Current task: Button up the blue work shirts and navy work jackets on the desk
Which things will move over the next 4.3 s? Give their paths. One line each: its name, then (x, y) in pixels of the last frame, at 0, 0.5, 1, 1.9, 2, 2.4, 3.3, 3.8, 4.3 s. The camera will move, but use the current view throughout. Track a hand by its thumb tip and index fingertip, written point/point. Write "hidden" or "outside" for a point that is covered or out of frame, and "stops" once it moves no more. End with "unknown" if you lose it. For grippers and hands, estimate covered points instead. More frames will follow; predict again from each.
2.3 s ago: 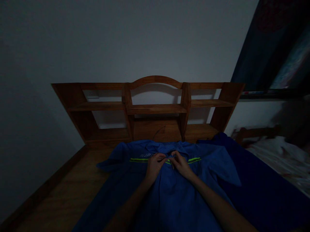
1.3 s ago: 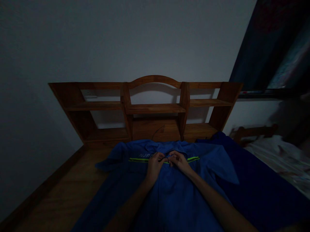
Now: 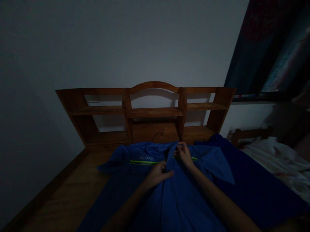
left hand: (172, 172)/(171, 168) (156, 156)/(156, 154) (162, 163)/(164, 164) (163, 166)/(163, 164) (163, 166)/(162, 164) (162, 166)/(164, 164) (164, 165)/(164, 164) (162, 163)/(163, 162) (166, 166)/(165, 161)
right hand: (177, 145)/(178, 145) (166, 148)/(165, 137) (165, 164)/(160, 158) (166, 167)/(165, 162) (165, 167)/(165, 163) (166, 167)/(165, 163) (168, 162)/(165, 158) (167, 163)/(165, 160) (175, 152)/(174, 150)

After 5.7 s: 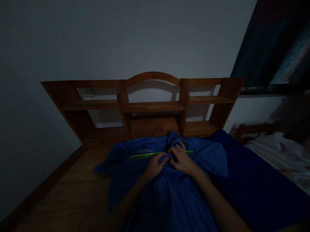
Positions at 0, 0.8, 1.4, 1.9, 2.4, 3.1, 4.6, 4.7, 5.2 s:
left hand: (168, 158)/(169, 156) (168, 165)/(169, 163) (167, 161)/(168, 159) (166, 157)/(167, 153) (166, 156)/(168, 152) (156, 155)/(162, 149) (166, 169)/(169, 155) (163, 167)/(169, 155) (164, 159)/(167, 155)
right hand: (172, 159)/(169, 154) (173, 166)/(170, 164) (171, 160)/(169, 159) (169, 156)/(168, 154) (169, 155)/(167, 154) (191, 142)/(191, 138) (172, 157)/(171, 157) (173, 157)/(172, 156) (171, 159)/(170, 156)

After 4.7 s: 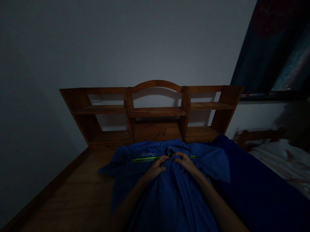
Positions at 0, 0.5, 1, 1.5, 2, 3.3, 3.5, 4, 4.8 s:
left hand: (165, 170)/(171, 159) (166, 162)/(169, 159) (169, 164)/(170, 161) (169, 165)/(171, 161) (167, 164)/(170, 163) (170, 164)/(172, 163) (170, 164)/(172, 163) stops

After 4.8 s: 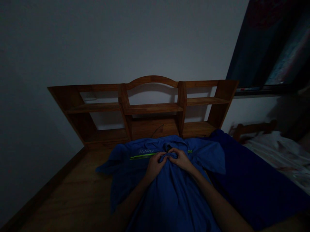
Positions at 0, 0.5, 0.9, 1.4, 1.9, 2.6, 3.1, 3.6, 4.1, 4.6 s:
left hand: (167, 157)/(168, 154) (163, 153)/(166, 155) (154, 158)/(158, 154) (168, 158)/(170, 155) (166, 157)/(167, 158) (168, 161)/(168, 158) (168, 160)/(168, 158) (167, 161)/(167, 158) (165, 158)/(165, 157) (168, 159)/(166, 158)
right hand: (170, 157)/(168, 153) (174, 150)/(174, 148) (194, 136)/(194, 133) (173, 160)/(165, 152) (169, 161)/(168, 158) (171, 157)/(171, 157) (171, 161)/(170, 159) (171, 159)/(172, 161) (170, 159)/(172, 161) (171, 157)/(169, 159)

